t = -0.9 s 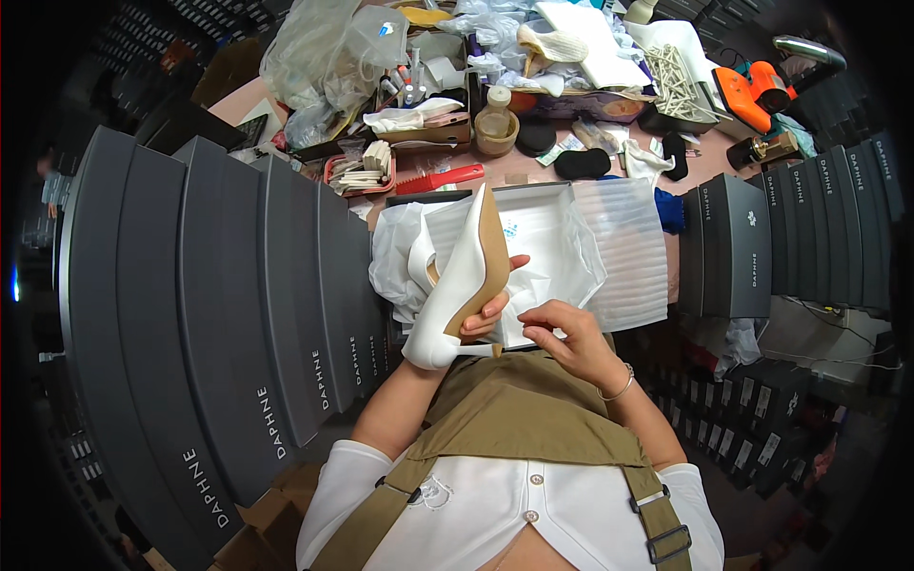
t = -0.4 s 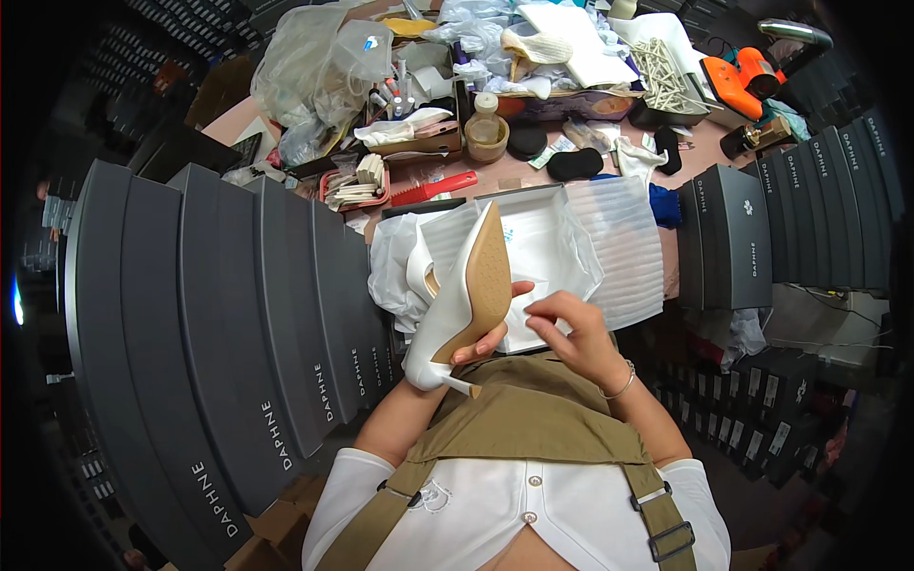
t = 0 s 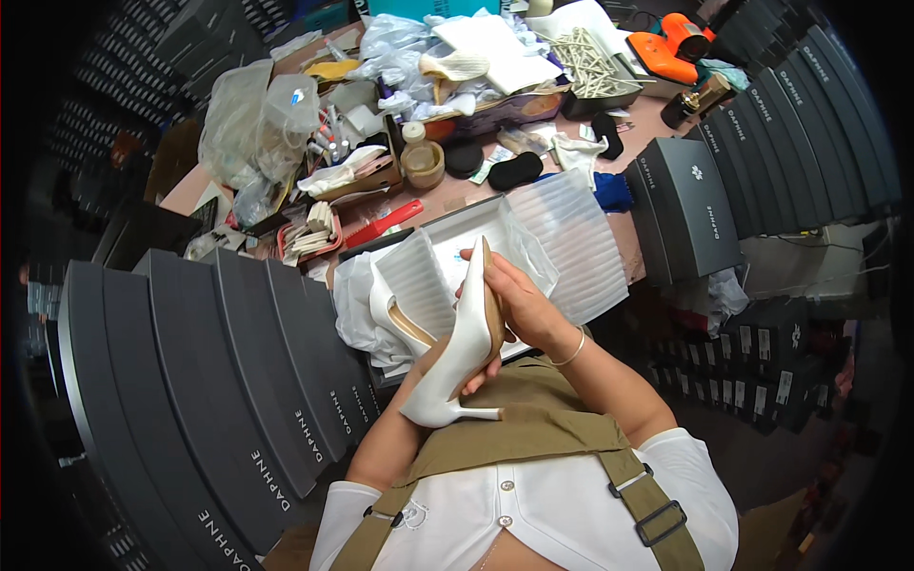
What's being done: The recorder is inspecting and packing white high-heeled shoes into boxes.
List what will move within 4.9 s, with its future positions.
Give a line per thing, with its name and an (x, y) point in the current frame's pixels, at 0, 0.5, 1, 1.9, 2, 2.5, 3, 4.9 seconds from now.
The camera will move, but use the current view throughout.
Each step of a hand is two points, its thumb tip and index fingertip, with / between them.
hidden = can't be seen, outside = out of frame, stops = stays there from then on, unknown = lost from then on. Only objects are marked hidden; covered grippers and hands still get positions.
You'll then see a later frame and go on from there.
white high-heeled shoe: (466, 340) (496, 310) (486, 312) (463, 292) (463, 292) (456, 309) (458, 323) (488, 279)
white high-heeled shoe: (396, 317) (396, 317) (396, 317) (396, 317) (396, 317) hidden hidden (422, 312)
left hand: (473, 324)/(507, 333) (425, 322)/(451, 319) (423, 307)/(444, 309) (452, 309)/(453, 285) (453, 311)/(453, 287) (450, 341)/(452, 302) (466, 355)/(461, 320) (403, 314)/(446, 294)
right hand: (489, 271)/(467, 258) (540, 254)/(521, 248) (539, 263)/(515, 269) unknown

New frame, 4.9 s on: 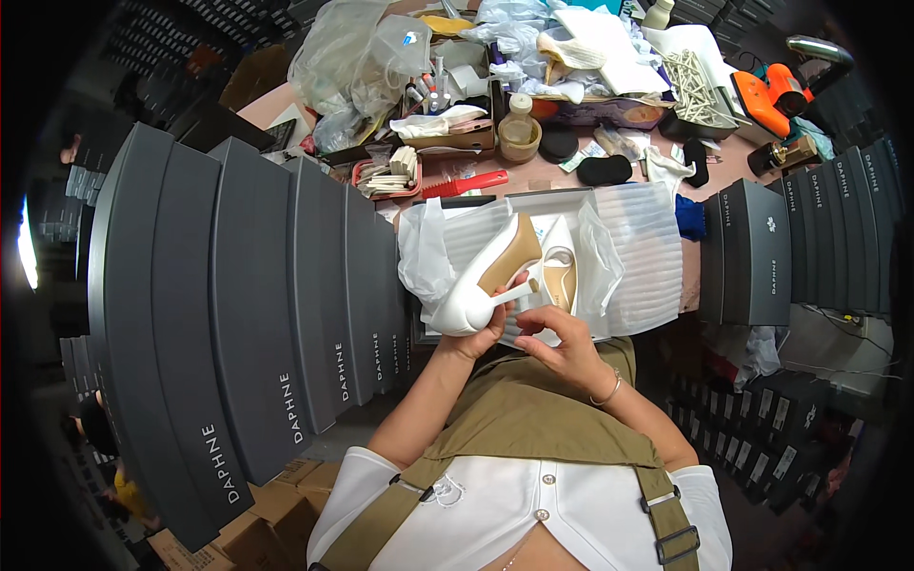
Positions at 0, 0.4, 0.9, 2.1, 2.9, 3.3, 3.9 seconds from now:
white high-heeled shoe: (488, 278) (490, 258) (503, 280) (574, 282) (581, 286) (537, 316) (532, 342)
left hand: (468, 276)/(515, 268) (477, 275)/(479, 251) (492, 294)/(511, 289) (498, 255)/(493, 227) (520, 261)/(515, 243) (494, 256)/(525, 257) (490, 281)/(527, 288)
right hand: (517, 345)/(521, 320) (547, 323)/(555, 286) (529, 363)/(526, 328) (613, 312)/(556, 291) (625, 303)/(561, 284) (554, 350)/(542, 327) (516, 309)/(519, 303)

